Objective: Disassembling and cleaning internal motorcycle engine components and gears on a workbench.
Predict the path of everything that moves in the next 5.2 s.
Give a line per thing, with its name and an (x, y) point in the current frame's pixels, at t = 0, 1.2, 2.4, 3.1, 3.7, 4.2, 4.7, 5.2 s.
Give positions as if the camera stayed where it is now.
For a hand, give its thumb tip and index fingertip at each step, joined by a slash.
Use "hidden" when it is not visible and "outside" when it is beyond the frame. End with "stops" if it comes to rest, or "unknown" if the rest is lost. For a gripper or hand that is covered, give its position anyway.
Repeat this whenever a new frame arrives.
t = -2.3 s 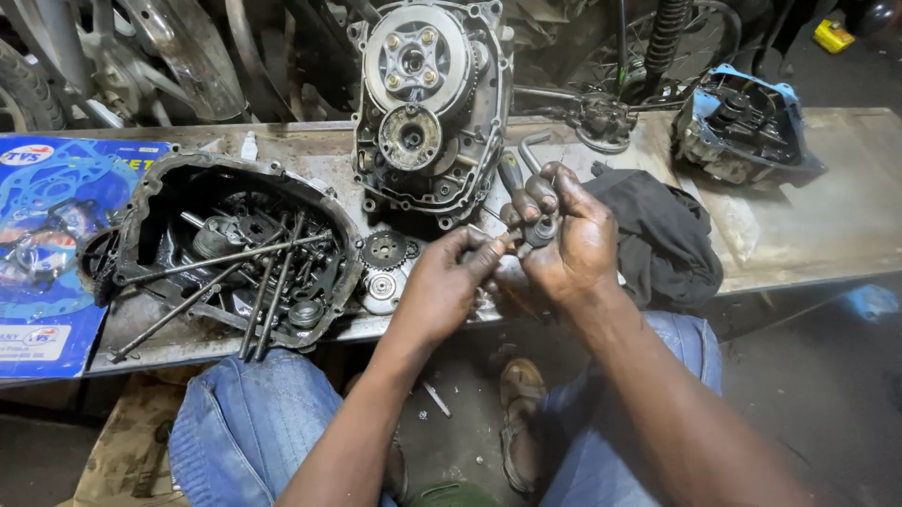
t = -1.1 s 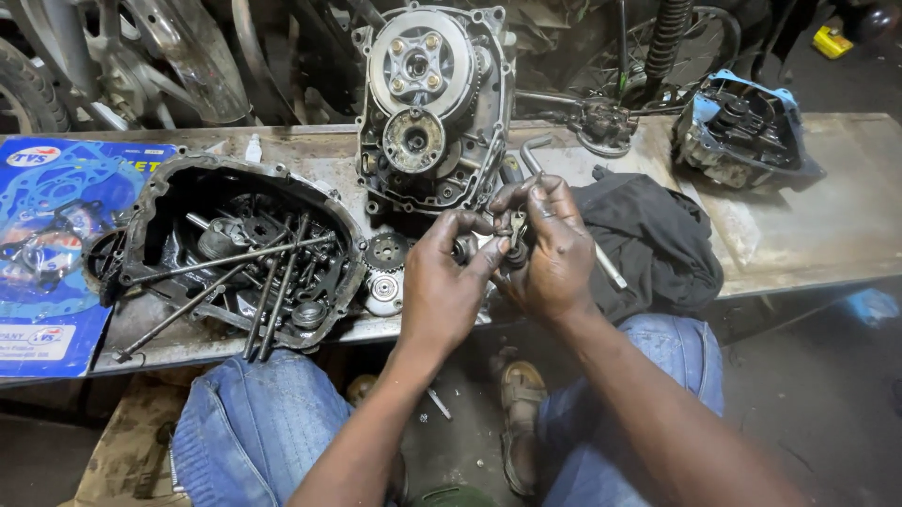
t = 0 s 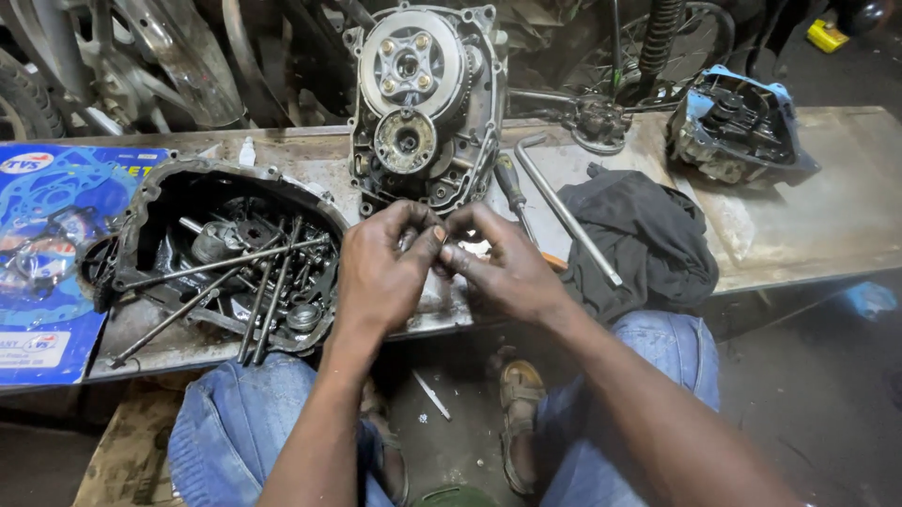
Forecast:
small cylindrical metal socket: (411, 237) (420, 239) (421, 223) (438, 216) (436, 229) (439, 226) (435, 229) (421, 223)
bunch of keys: hidden (466, 261) (461, 239) (465, 233) hidden hidden hidden hidden
left hand: (443, 236)/(443, 237) (457, 234)/(454, 228) (425, 244)/(428, 187) (444, 218)/(462, 192) (433, 233)/(456, 210) (442, 232)/(468, 209) (434, 237)/(461, 213) (425, 233)/(441, 207)
right hand: (442, 252)/(441, 230) (465, 241)/(451, 223) (479, 220)/(463, 229) (473, 232)/(468, 234) (463, 262)/(462, 259) (459, 254)/(465, 263) (451, 261)/(462, 263) (456, 269)/(453, 250)

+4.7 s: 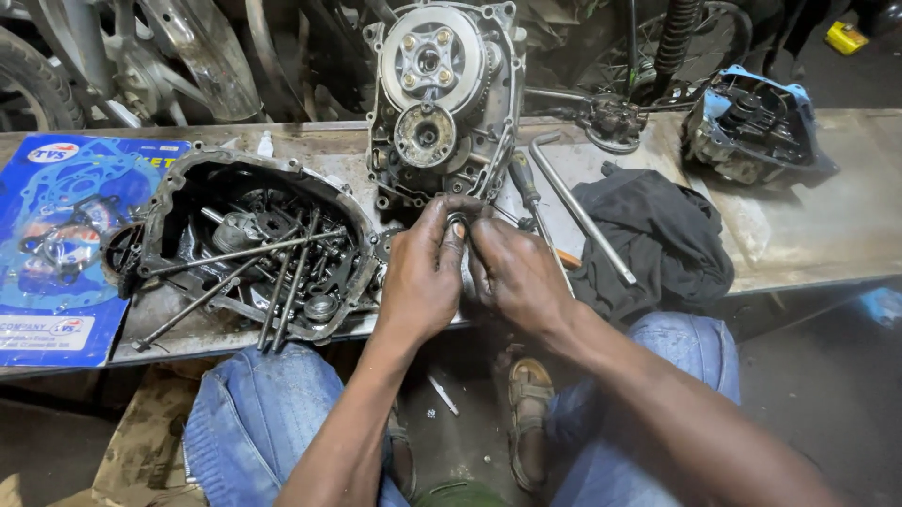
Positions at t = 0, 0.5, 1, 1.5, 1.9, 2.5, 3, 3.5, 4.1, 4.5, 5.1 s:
small cylindrical metal socket: (457, 221) (443, 216) (442, 201) (445, 202) (455, 208) (453, 218) (446, 213) (442, 212) (428, 195) (362, 185) (360, 182)
bunch of keys: hidden hidden hidden (469, 227) (476, 225) (468, 231) hidden hidden hidden hidden (464, 266)
left hand: (457, 229)/(483, 205) (446, 226)/(462, 200) (448, 215)/(455, 179) (444, 206)/(460, 180) (454, 211)/(473, 183) (453, 226)/(476, 205) (445, 230)/(466, 203) (442, 219)/(462, 193) (424, 205)/(438, 172) (359, 183)/(379, 163) (359, 180)/(374, 168)
right hand: (470, 255)/(480, 257) (473, 263)/(471, 244) (461, 226)/(469, 213) (479, 208)/(463, 212) (487, 214)/(471, 216) (487, 242)/(484, 251) (464, 245)/(466, 250) (457, 240)/(460, 232) (463, 204)/(461, 200) (477, 290)/(475, 287) (500, 225)/(507, 217)

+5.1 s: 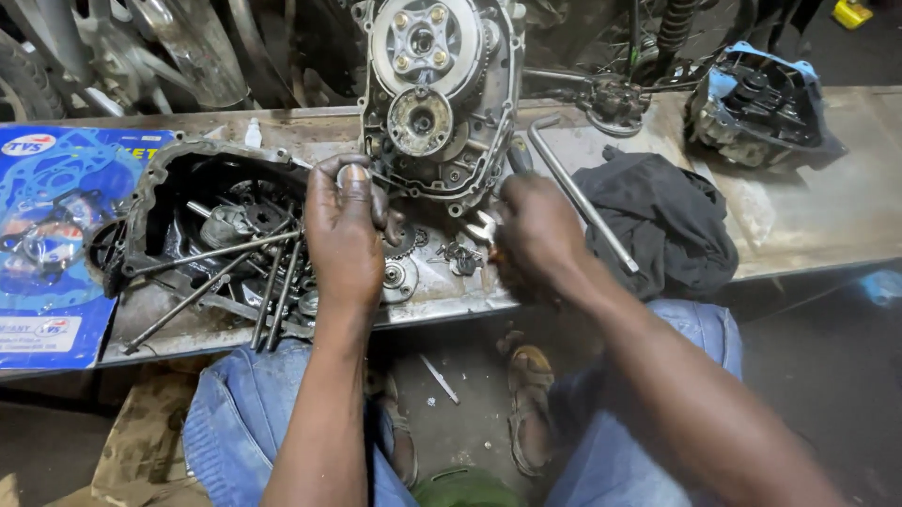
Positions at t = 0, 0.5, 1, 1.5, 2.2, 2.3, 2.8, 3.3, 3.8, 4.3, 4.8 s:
small cylindrical metal socket: (352, 175) (383, 183) (386, 189) (446, 216) (371, 189) (360, 185) (297, 162) (393, 181) (383, 169) (379, 169) (373, 174)
screwdriver with dark handle: (523, 166) (523, 166) (546, 207) (633, 155) hidden (506, 233) (455, 269) hidden (455, 264) (406, 282) (398, 269)
left hand: (352, 173)/(367, 160) (384, 181)/(396, 175) (389, 180)/(402, 178) (459, 209)/(476, 214) (365, 166)/(384, 179) (310, 160)/(331, 167) (298, 162)/(321, 166) (399, 188)/(402, 139) (380, 172)/(397, 147) (372, 169)/(392, 145) (359, 168)/(390, 150)
right hand: (499, 215)/(506, 207) (501, 216)/(506, 207) (537, 181)/(540, 172) (612, 120)/(602, 121) (566, 182)/(559, 136) (514, 271)/(486, 202) (471, 305)/(438, 237) (501, 240)/(469, 190) (497, 254)/(462, 228) (479, 266)/(443, 230) (480, 274)/(448, 243)

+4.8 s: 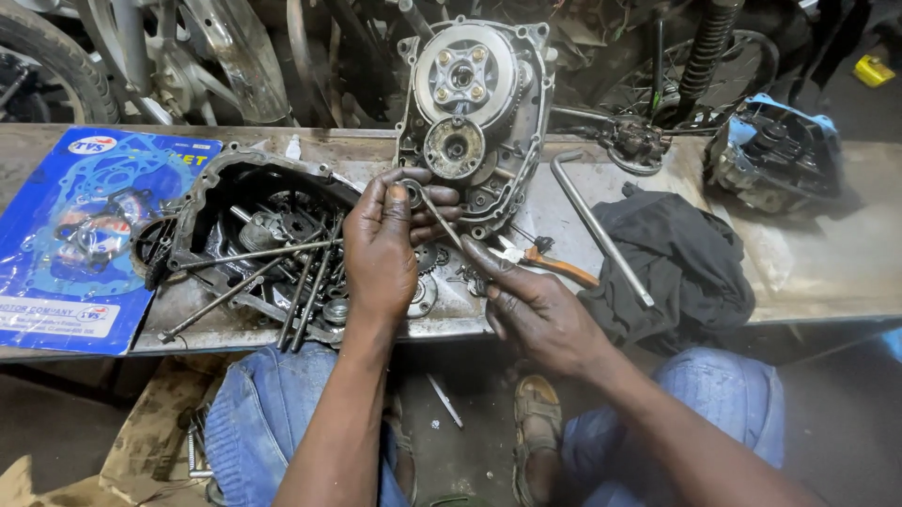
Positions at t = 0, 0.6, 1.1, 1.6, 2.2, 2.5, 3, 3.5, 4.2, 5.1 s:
small cylindrical metal socket: (407, 192) (419, 205) (420, 210) (417, 207) (424, 201) (436, 203) (418, 195) (412, 197) (421, 212) (423, 207)
screwdriver with dark handle: (468, 255) (476, 262) (479, 265) (463, 260) (449, 256) (463, 250) (464, 269) (462, 267) (477, 264) (454, 258)
left hand: (396, 185)/(424, 172) (409, 204)/(430, 202) (414, 214)/(429, 208) (413, 206)/(430, 195) (418, 205)/(428, 179) (431, 208)/(439, 183) (407, 198)/(423, 177) (399, 198)/(416, 177) (401, 230)/(423, 206) (418, 212)/(430, 193)
right hand: (499, 293)/(470, 262) (507, 300)/(474, 283) (504, 298)/(480, 306) (493, 321)/(458, 272) (464, 325)/(457, 304) (469, 311)/(463, 289) (480, 289)/(460, 258) (478, 287)/(457, 250) (497, 288)/(484, 297) (468, 332)/(459, 304)

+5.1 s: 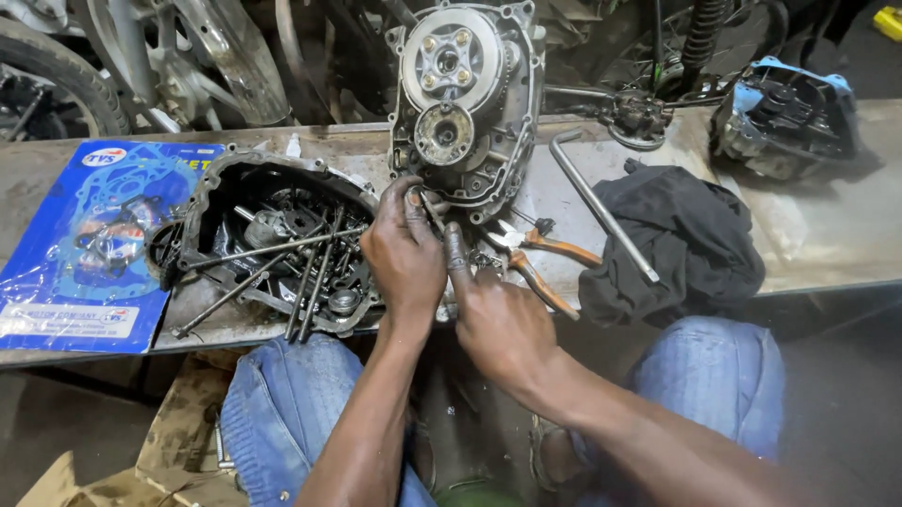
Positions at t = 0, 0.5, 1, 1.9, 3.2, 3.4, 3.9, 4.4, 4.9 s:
small cylindrical metal socket: (417, 196) (417, 192) (421, 187) (437, 189) (430, 211) (429, 211) (425, 208) (417, 193) (414, 182)
screwdriver with dark handle: (452, 245) (454, 240) (483, 249) (512, 260) (485, 255) (485, 254) (488, 252) (456, 240) (479, 243)
small metal ring: hidden hidden (462, 171) (477, 220) (474, 430) stops
left hand: (413, 201)/(423, 181) (405, 194)/(419, 177) (408, 186)/(421, 167) (442, 200)/(435, 164) (422, 213)/(438, 192) (418, 220)/(440, 195) (408, 215)/(428, 191) (408, 206)/(404, 183) (404, 182)/(402, 162)
right hand: (469, 316)/(460, 290) (466, 294)/(454, 251) (487, 282)/(485, 222) (511, 259)/(482, 231) (512, 285)/(502, 295) (510, 289)/(503, 295) (510, 275)/(490, 276) (487, 278)/(461, 222) (478, 242)/(462, 251)

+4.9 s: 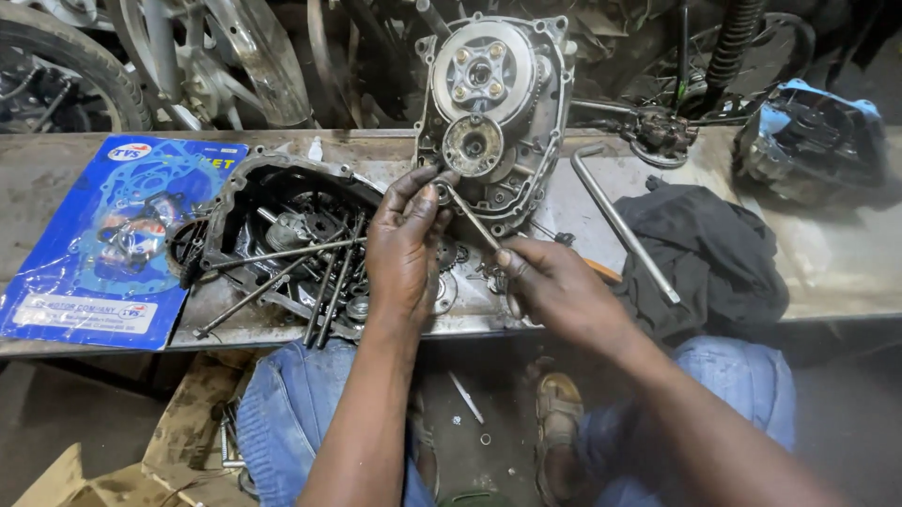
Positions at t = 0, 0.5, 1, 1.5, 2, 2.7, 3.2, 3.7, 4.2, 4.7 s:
small cylindrical metal socket: (441, 192) (410, 192) (431, 197) (416, 193) (423, 209) (412, 201) hidden hidden hidden hidden
screwdriver with dark handle: (503, 255) (511, 285) (513, 257) (479, 264) (469, 270) (475, 263) (472, 265) (474, 271) (489, 290) (484, 278)
left hand: (431, 191)/(430, 170) (401, 189)/(408, 165) (434, 193)/(444, 164) (406, 185)/(425, 158) (401, 190)/(437, 190) (369, 177)/(416, 184) (393, 169)/(424, 205) (369, 165)/(420, 199) (316, 174)/(349, 204) (306, 174)/(342, 208)
right hand: (502, 254)/(484, 262) (502, 255)/(490, 291) (517, 252)/(493, 239) (497, 283)/(472, 260) (492, 292)/(470, 284) (499, 288)/(474, 283) (500, 295)/(479, 296) (475, 277)/(459, 265) (502, 322)/(494, 293) (488, 284)/(502, 288)

